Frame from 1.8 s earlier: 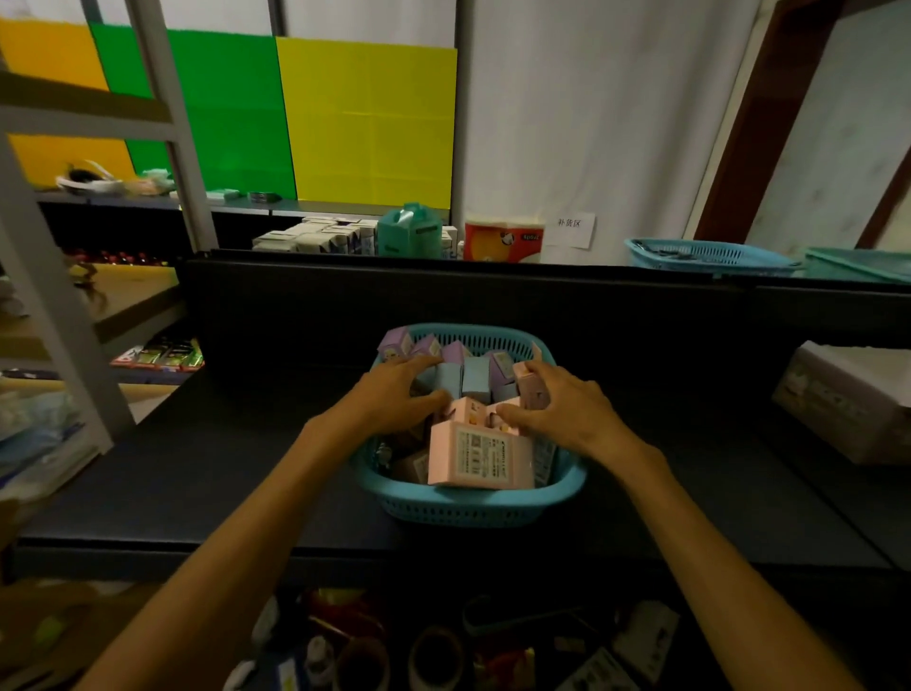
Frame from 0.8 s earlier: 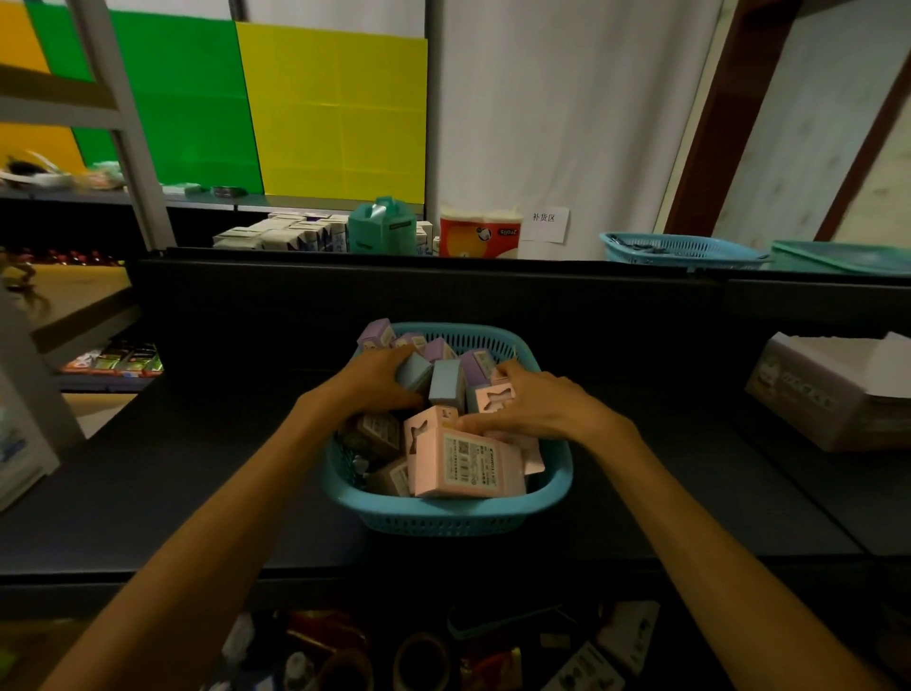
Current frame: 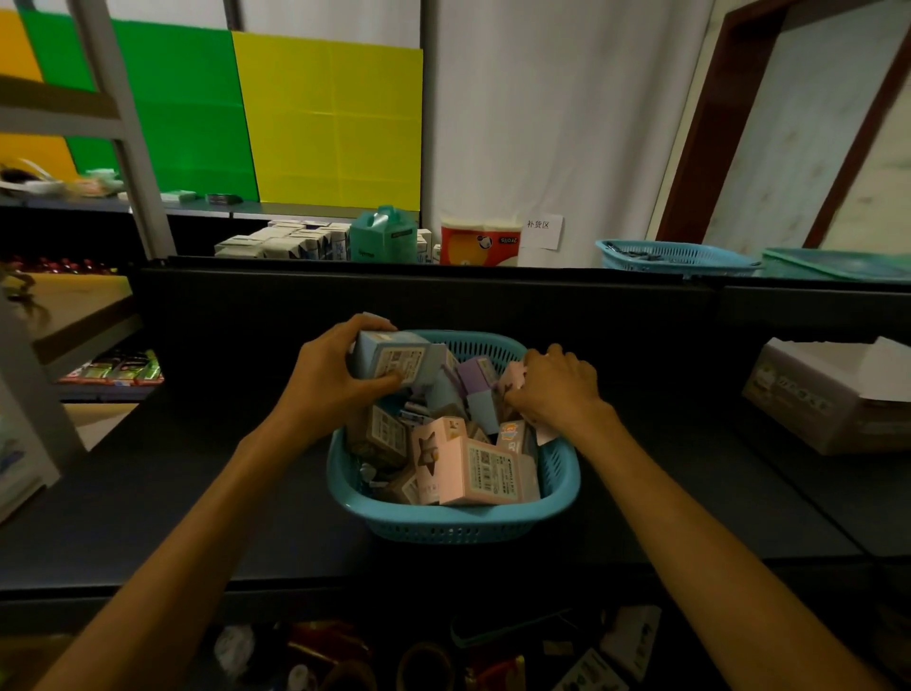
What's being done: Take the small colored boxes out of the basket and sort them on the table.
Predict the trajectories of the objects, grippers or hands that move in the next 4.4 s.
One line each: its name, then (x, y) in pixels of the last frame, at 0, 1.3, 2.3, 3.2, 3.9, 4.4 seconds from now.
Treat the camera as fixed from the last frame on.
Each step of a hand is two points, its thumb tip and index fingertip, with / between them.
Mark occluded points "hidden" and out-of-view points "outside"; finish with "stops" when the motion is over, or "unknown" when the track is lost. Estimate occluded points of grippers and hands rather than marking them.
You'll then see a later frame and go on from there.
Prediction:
pair of small blue boxes: (391, 358) (383, 359) (746, 388) (702, 411) (692, 413) (692, 413)
pair of small pink boxes: (518, 388) (501, 389) (818, 416) (765, 420) stops
left hand: (396, 375)/(391, 323) (393, 377)/(387, 325) (752, 412)/(749, 358) (722, 413)/(696, 362) (527, 386)/(498, 331) (404, 369)/(394, 327)
right hand: (500, 391)/(530, 358) (486, 383)/(493, 352) (822, 395)/(823, 374) (771, 383)/(764, 355) (594, 391)/(581, 353) (477, 372)/(476, 339)

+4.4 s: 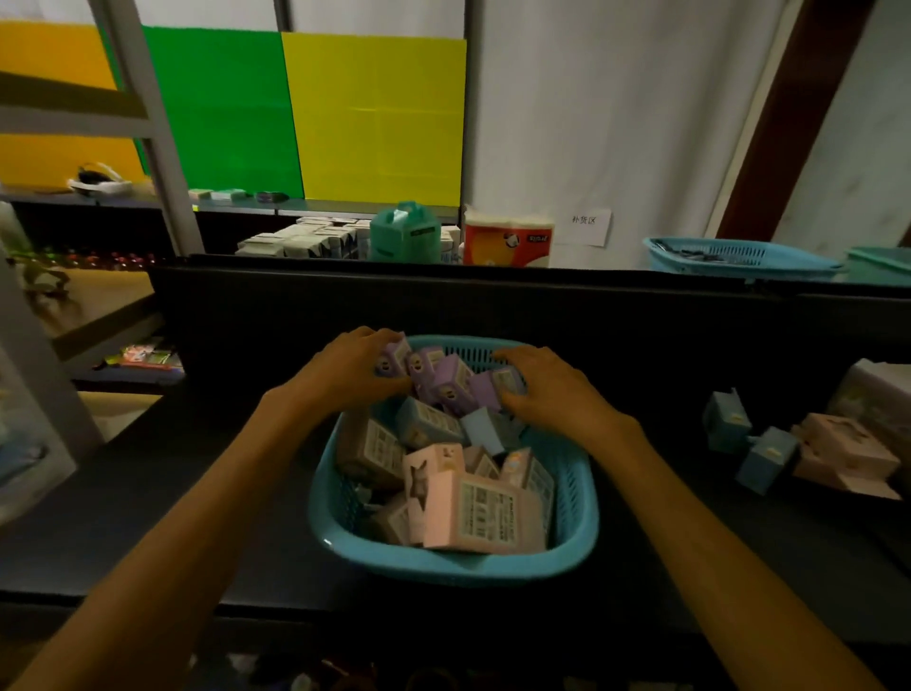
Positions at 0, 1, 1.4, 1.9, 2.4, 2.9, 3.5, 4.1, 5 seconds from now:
bunch of small purple boxes: (408, 362) (446, 371) (458, 380) (451, 369) (430, 321) (613, 318) (717, 418) (718, 435) (713, 429)
bunch of small purple boxes: (471, 386) (477, 381) (493, 378) (510, 379) (554, 340) (756, 376) (819, 396) (758, 397) (760, 404)
left hand: (411, 380)/(404, 333) (455, 370)/(449, 343) (472, 361)/(462, 349) (447, 362)/(448, 331) (433, 336)/(434, 285) (627, 346)/(640, 277) (740, 430)/(742, 381) (726, 422)/(698, 378) (584, 408)/(549, 342)
right hand: (491, 387)/(494, 349) (474, 377)/(460, 335) (479, 369)/(490, 343) (486, 383)/(494, 353) (540, 335)/(551, 295) (753, 372)/(768, 327) (834, 390)/(843, 355) (802, 393)/(802, 366) (660, 414)/(645, 366)

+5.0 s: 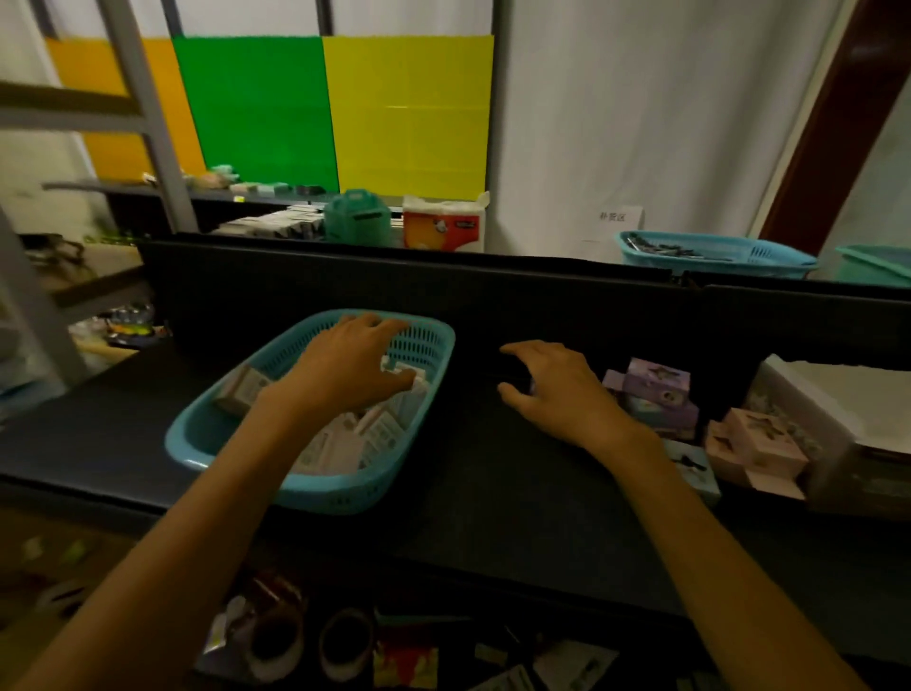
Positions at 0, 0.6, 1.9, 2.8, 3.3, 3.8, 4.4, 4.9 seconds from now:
blue and brown box pair: (308, 392) (308, 392) (334, 378) (291, 338) (290, 342) (295, 332) (445, 324) (559, 399)
brown and blue box pair: (364, 399) (364, 399) (356, 388) (346, 401) (349, 386) (374, 350) (589, 360) (727, 399)
left hand: (418, 368)/(406, 310) (255, 376)/(268, 328) (323, 389)/(349, 358) (276, 354)/(285, 311) (281, 352)/(288, 315) (286, 345)/(290, 307) (448, 336)/(454, 279) (569, 406)/(565, 365)
right hand: (497, 382)/(500, 339) (348, 384)/(357, 346) (360, 396)/(348, 364) (340, 427)/(315, 401) (340, 408)/(338, 379) (369, 356)/(381, 320) (585, 374)/(610, 334) (728, 409)/(752, 378)

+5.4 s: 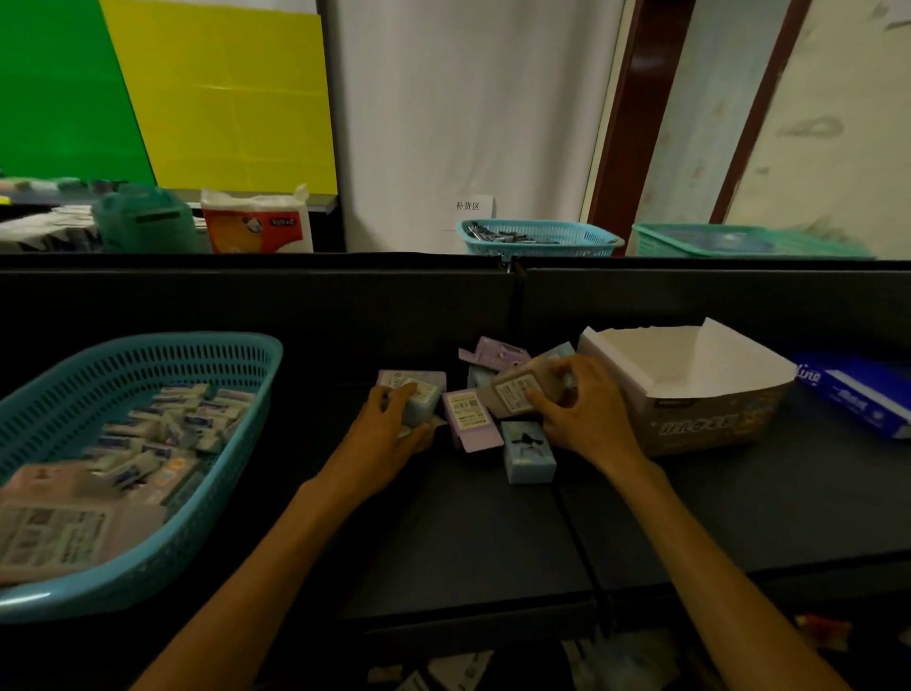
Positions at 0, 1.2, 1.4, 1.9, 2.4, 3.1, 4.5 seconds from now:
blue and brown box pair: (414, 406) (380, 414) stops
pink and brown box pair: (43, 482) (43, 482) (43, 482) (43, 482) (76, 505) (88, 509) (10, 444)
small pink box: (60, 537) (60, 537) (60, 537) (60, 537) (133, 472) (180, 441) (192, 448)
left hand: (429, 426)/(408, 379) (243, 418)/(222, 344) (103, 437)/(93, 356) outside (29, 514)/(78, 456) (65, 518)/(89, 463) (2, 468)/outside
right hand: (531, 393)/(549, 373) (340, 421)/(337, 362) (232, 432)/(235, 368) outside/(47, 441) (50, 500)/(109, 428) (143, 468)/(129, 413) (173, 521)/(141, 464)

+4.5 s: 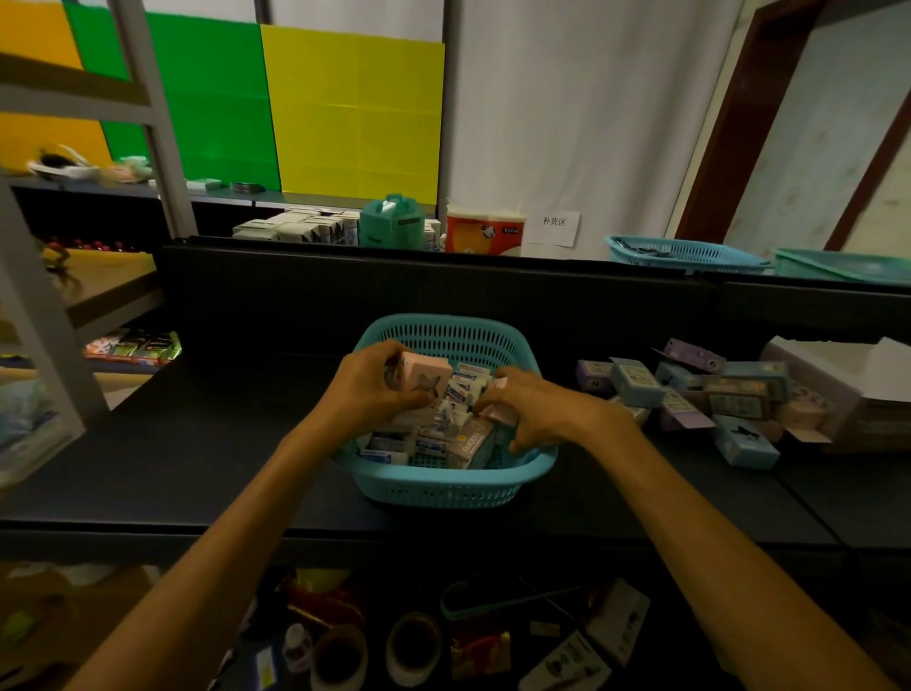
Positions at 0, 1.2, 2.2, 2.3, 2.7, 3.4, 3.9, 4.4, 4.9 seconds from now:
pink and brown box pair: (421, 379) (416, 359) (729, 376) (719, 378) (694, 394) (680, 448) stops
small pink box: (498, 400) (529, 362) (795, 343) (793, 337) (743, 347) (761, 366) (767, 365) (744, 359) (731, 361)
small brown box: (471, 440) (490, 383) (750, 349) (750, 338) (709, 353) (715, 356) (715, 356) (705, 355) (696, 361)
left hand: (431, 394)/(421, 361) (429, 367)/(417, 331) (729, 388)/(718, 350) (719, 392)/(709, 354) (695, 413)/(693, 368) (705, 377)/(689, 329) (719, 379)/(703, 338) (711, 368)/(693, 324) (688, 365)/(691, 333)
right hand: (510, 450)/(472, 408) (518, 394)/(513, 353) (787, 360)/(791, 332) (786, 352)/(791, 326) (738, 360)/(731, 335) (761, 373)/(751, 341) (790, 375)/(784, 339) (744, 362)/(741, 357) (733, 357)/(725, 342)

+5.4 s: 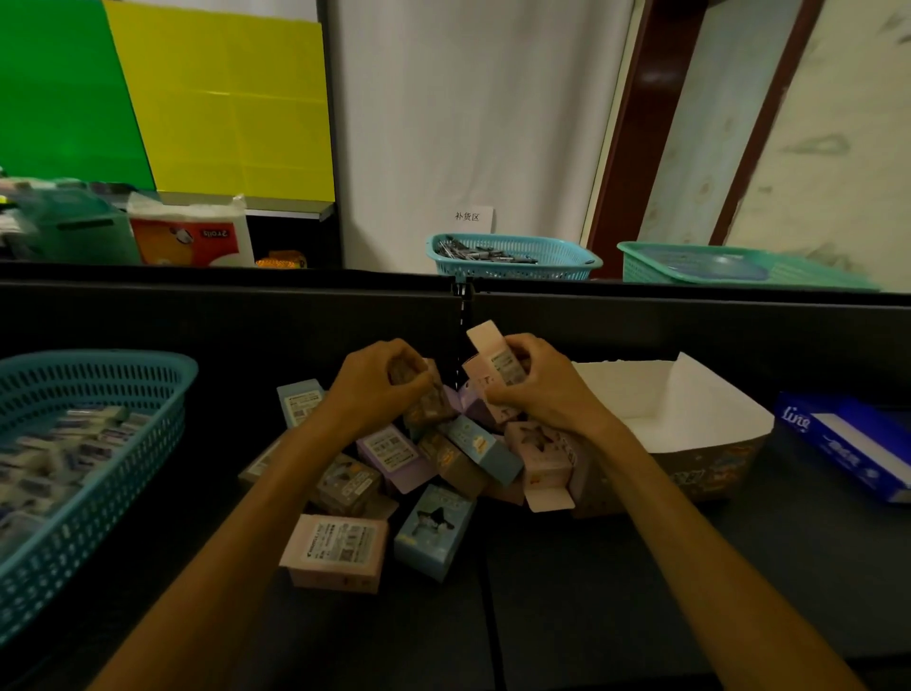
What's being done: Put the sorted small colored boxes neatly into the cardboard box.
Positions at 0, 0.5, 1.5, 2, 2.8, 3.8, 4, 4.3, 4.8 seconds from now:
small pink box: (494, 370) (573, 361) (684, 360) (675, 359) (642, 381) (612, 394) (599, 398) stops
small brown box: (423, 398) (457, 361) (605, 333) (600, 341) (578, 382) (559, 408) stops
left hand: (429, 374)/(425, 364) (459, 365)/(432, 284) (604, 338)/(593, 269) (602, 343)/(599, 291) (584, 384)/(586, 347) (562, 399)/(563, 358) (557, 398)/(565, 361) (559, 399)/(567, 356) (580, 382)/(567, 353)
right hand: (483, 388)/(499, 339) (558, 371)/(576, 326) (679, 359)/(681, 334) (666, 353)/(666, 344) (661, 392)/(631, 348) (626, 399)/(604, 366) (613, 398)/(592, 367) (606, 399)/(590, 365) (606, 390)/(591, 352)

